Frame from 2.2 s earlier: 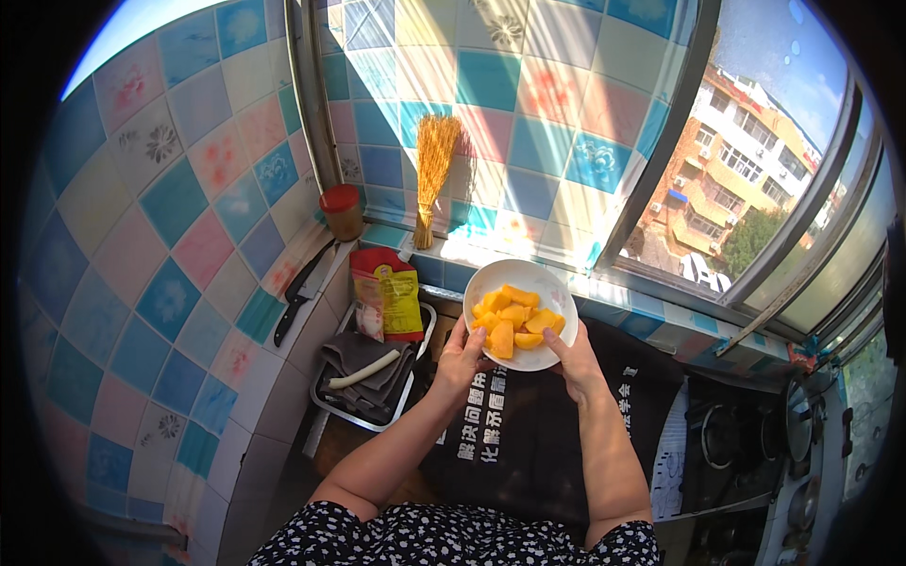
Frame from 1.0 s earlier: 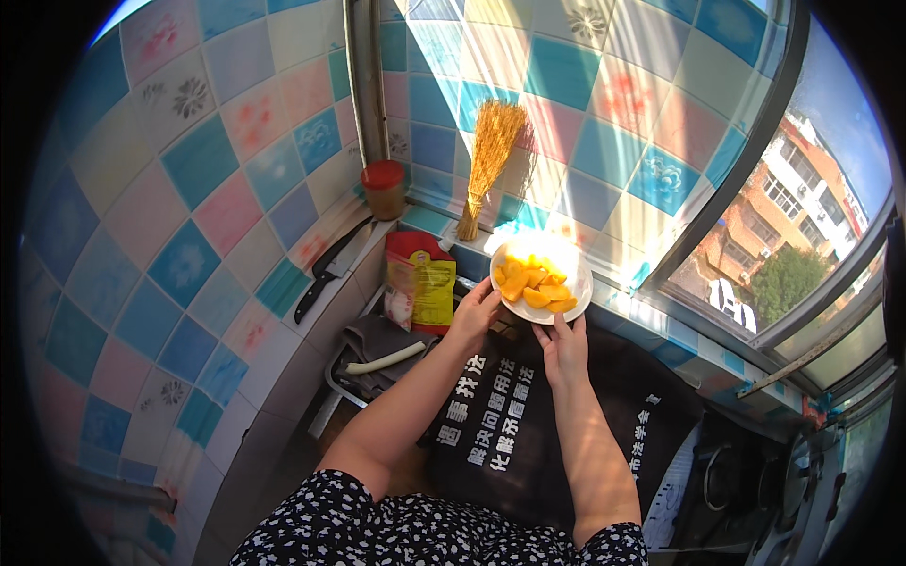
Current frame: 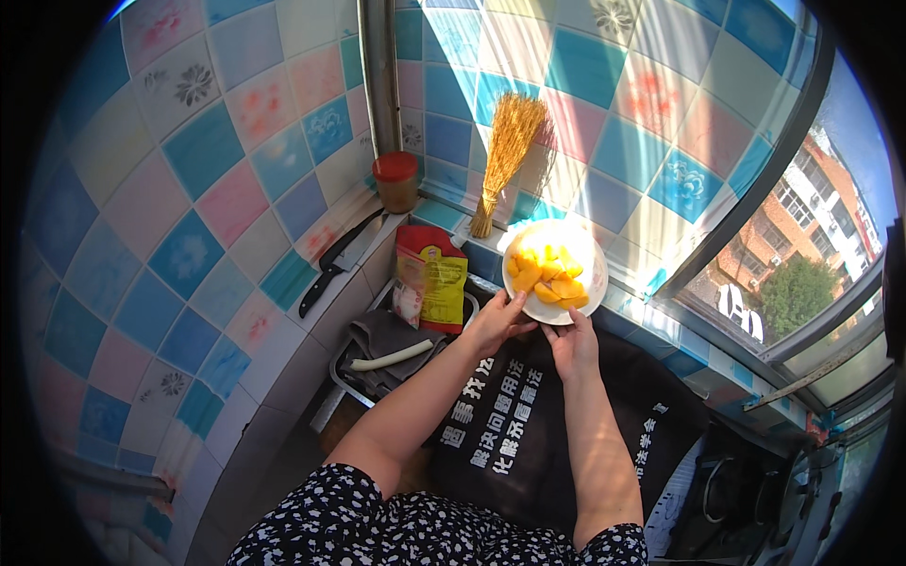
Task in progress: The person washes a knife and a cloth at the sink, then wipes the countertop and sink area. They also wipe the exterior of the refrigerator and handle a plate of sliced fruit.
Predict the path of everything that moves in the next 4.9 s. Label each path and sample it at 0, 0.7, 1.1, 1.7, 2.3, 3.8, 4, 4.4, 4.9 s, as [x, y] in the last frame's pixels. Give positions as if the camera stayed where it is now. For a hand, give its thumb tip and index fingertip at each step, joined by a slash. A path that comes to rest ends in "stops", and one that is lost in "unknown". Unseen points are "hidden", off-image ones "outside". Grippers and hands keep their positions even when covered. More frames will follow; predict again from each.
white plate of sliced yellow fruit: [555, 273] [544, 284] [547, 284] [561, 286] [585, 310] [566, 330] [534, 351] [495, 355] [500, 344]
left hand: [523, 292]/[527, 288] [520, 315]/[518, 308] [527, 315]/[524, 314] [540, 321]/[543, 315] [547, 335]/[551, 327] [519, 336]/[524, 333] [483, 354]/[490, 354] [456, 364]/[455, 362] [460, 352]/[449, 348]
right hand: [570, 309]/[575, 295] [570, 329]/[568, 303] [584, 318]/[578, 303] [604, 326]/[598, 310] [691, 307]/[679, 314] [604, 365]/[594, 356] [583, 378]/[567, 371] [533, 378]/[525, 370] [534, 369]/[528, 360]

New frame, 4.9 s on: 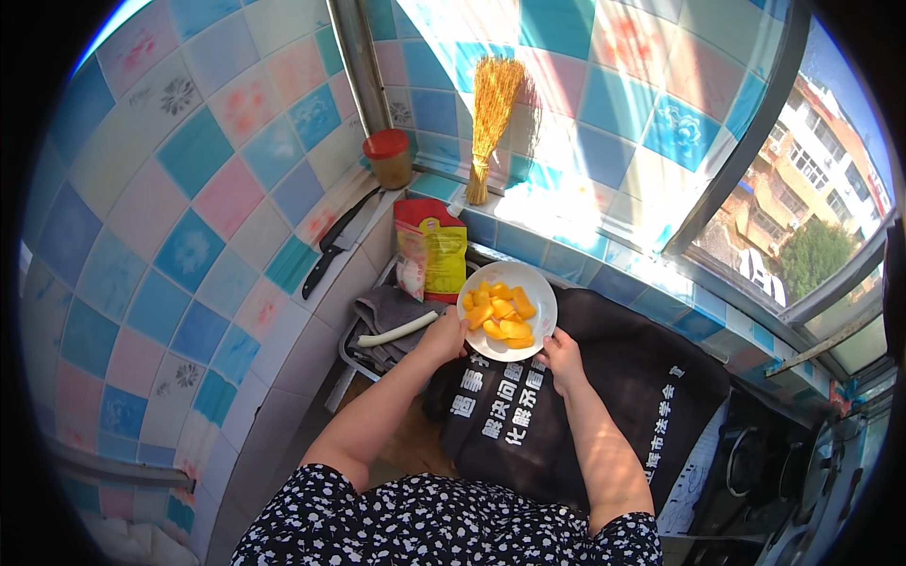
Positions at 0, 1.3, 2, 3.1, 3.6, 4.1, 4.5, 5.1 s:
left hand: [467, 323]/[457, 319] [489, 439]/[490, 440] outside unknown
right hand: [544, 336]/[538, 327] [605, 444]/[595, 461] outside unknown

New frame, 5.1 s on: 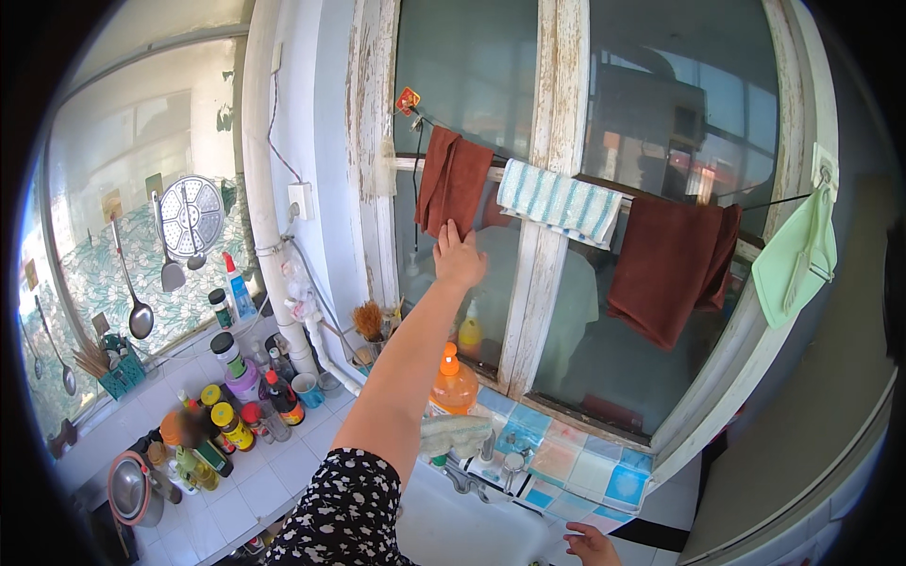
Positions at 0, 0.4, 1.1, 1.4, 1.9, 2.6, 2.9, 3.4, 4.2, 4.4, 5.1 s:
small brown cloth: [452, 181] [430, 197] [500, 536] outside hidden [814, 470] [772, 417] [753, 354] [714, 298] [698, 283] [703, 264]
left hand: [474, 252]/[464, 230] [409, 257]/[396, 243] [493, 480]/[531, 470] [645, 564]/[640, 546] [756, 565]/[762, 549] [784, 474]/[783, 479] [770, 401]/[773, 406] [734, 365]/[737, 368] [699, 301]/[704, 302] [676, 295]/[680, 299] [693, 272]/[695, 278]
right hand: [571, 540]/[568, 523] [554, 532]/[546, 522] [565, 532]/[525, 484] [663, 553]/[629, 542] unknown

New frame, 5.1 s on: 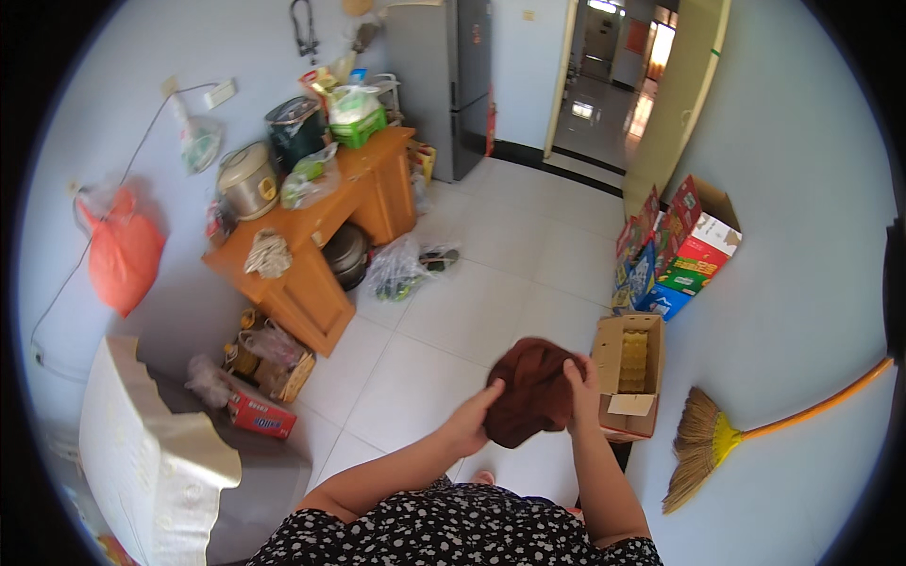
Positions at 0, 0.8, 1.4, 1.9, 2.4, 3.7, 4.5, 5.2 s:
small brown cloth: [531, 391] [569, 219] [576, 143] [569, 109] [580, 90] [552, 64] [582, 64] [578, 44]
left hand: [499, 381]/[517, 381] [560, 204]/[566, 210] [569, 144]/[575, 145] [552, 85]/[554, 88] [580, 76]/[582, 79] [545, 64]/[540, 65] [581, 67]/[578, 67] [581, 47]/[576, 46]
right hand: [568, 361]/[567, 356] [585, 203]/[585, 206] [573, 134]/[573, 131] [596, 121]/[595, 121] [586, 89]/[573, 96] [552, 59]/[544, 56] [586, 60]/[582, 60] [570, 36]/[569, 36]

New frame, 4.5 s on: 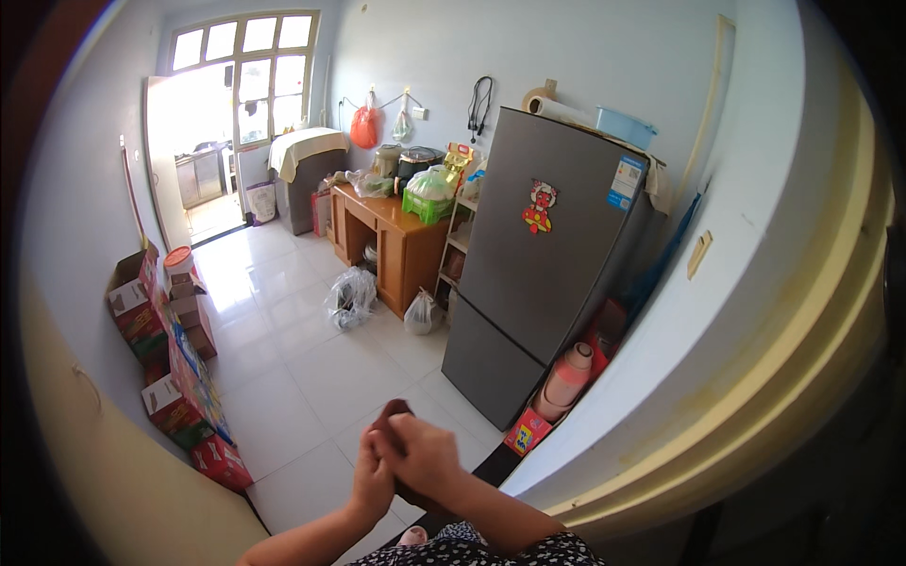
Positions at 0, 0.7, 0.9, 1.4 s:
small brown cloth: [399, 446] outside [737, 518] [727, 464]
left hand: [396, 446]/[396, 429] outside/[684, 563] [741, 524]/[739, 498] [739, 490]/[731, 468]
right hand: [379, 439]/[396, 431] [755, 522]/[756, 515] [770, 429]/[786, 401] [747, 397]/[759, 358]

